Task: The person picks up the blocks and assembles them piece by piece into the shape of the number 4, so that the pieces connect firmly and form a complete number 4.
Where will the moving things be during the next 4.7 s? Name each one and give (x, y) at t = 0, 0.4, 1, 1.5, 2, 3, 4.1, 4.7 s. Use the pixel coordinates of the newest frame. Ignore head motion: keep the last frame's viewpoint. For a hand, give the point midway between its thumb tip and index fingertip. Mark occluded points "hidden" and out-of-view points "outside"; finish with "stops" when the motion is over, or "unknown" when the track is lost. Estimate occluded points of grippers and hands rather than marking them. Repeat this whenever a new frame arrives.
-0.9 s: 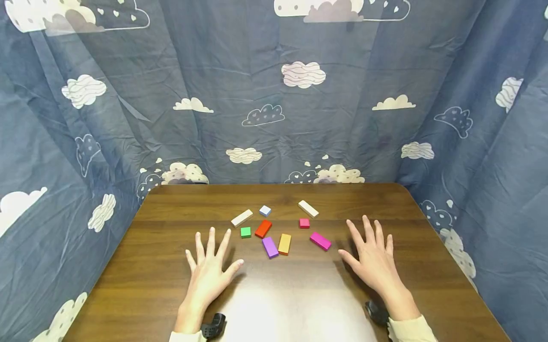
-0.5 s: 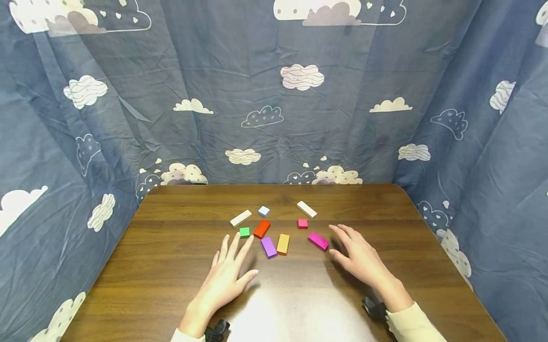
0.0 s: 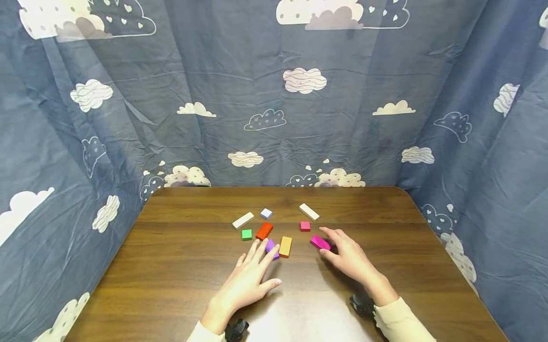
magenta rectangular block: (320, 243) (320, 244) (320, 247) (319, 248) (319, 253) (305, 261) (299, 268) (300, 269)
right hand: (328, 238) (325, 241) (324, 245) (322, 245) (325, 252) (313, 262) (306, 269) (307, 269)

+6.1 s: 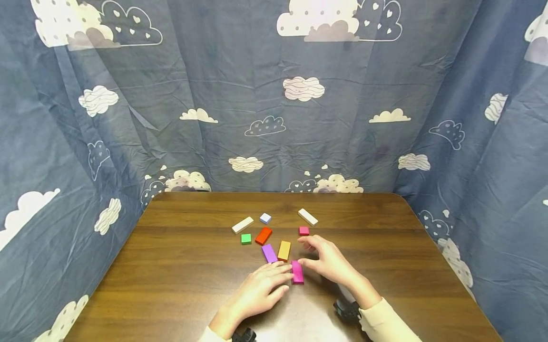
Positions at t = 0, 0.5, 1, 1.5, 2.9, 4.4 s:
orange rectangular block: (283, 251) (283, 251) (284, 250) (283, 250) (296, 248) (295, 251)
left hand: (299, 280) (280, 261) (280, 264) (280, 267) (307, 293) (306, 290)
right hand: (305, 250) (292, 245) (290, 249) (290, 250) (302, 247) (301, 249)

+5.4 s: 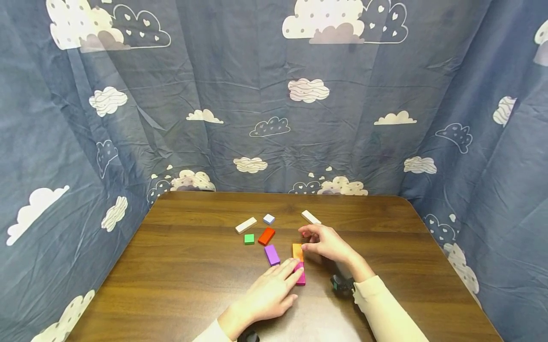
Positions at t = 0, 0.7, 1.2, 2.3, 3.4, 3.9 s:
right hand: (308, 239) (316, 230) (315, 232) (315, 235) stops

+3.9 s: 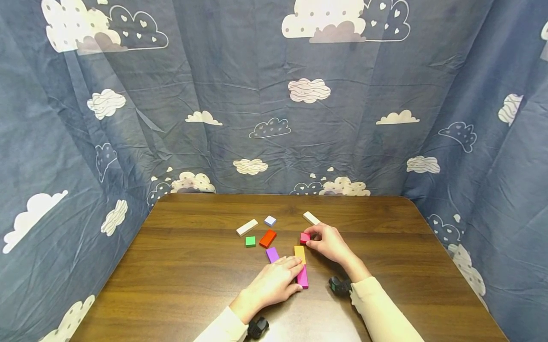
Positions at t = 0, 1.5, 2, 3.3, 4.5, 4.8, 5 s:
left hand: (310, 273) (311, 273) (310, 274) (311, 274) (276, 248) (271, 247) (271, 248)
right hand: (313, 238) (306, 240) (306, 240) (307, 239) (298, 239) (288, 245) (284, 250)

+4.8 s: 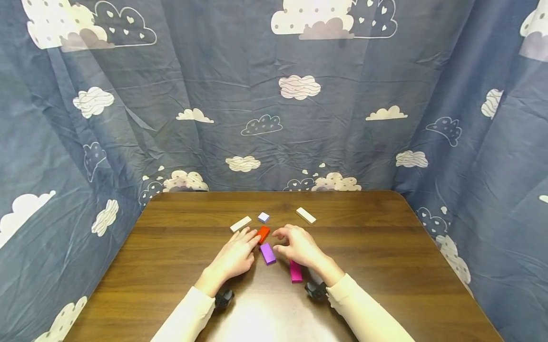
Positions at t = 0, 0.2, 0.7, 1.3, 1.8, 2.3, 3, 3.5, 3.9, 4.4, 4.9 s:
purple rectangular block: (268, 254) (268, 254) (267, 251) (265, 254) (262, 254) (265, 250) (276, 239) (290, 230) (300, 227) (306, 232) (306, 237)
left hand: (265, 243) (265, 244) (263, 246) (261, 247) (260, 246) (260, 246) (265, 243) (286, 249) (304, 264) (306, 269) unknown
right hand: (282, 241) (278, 246) (273, 253) (271, 255) (275, 255) (278, 250) (287, 239) (300, 230) (309, 227) (316, 232) (317, 236)

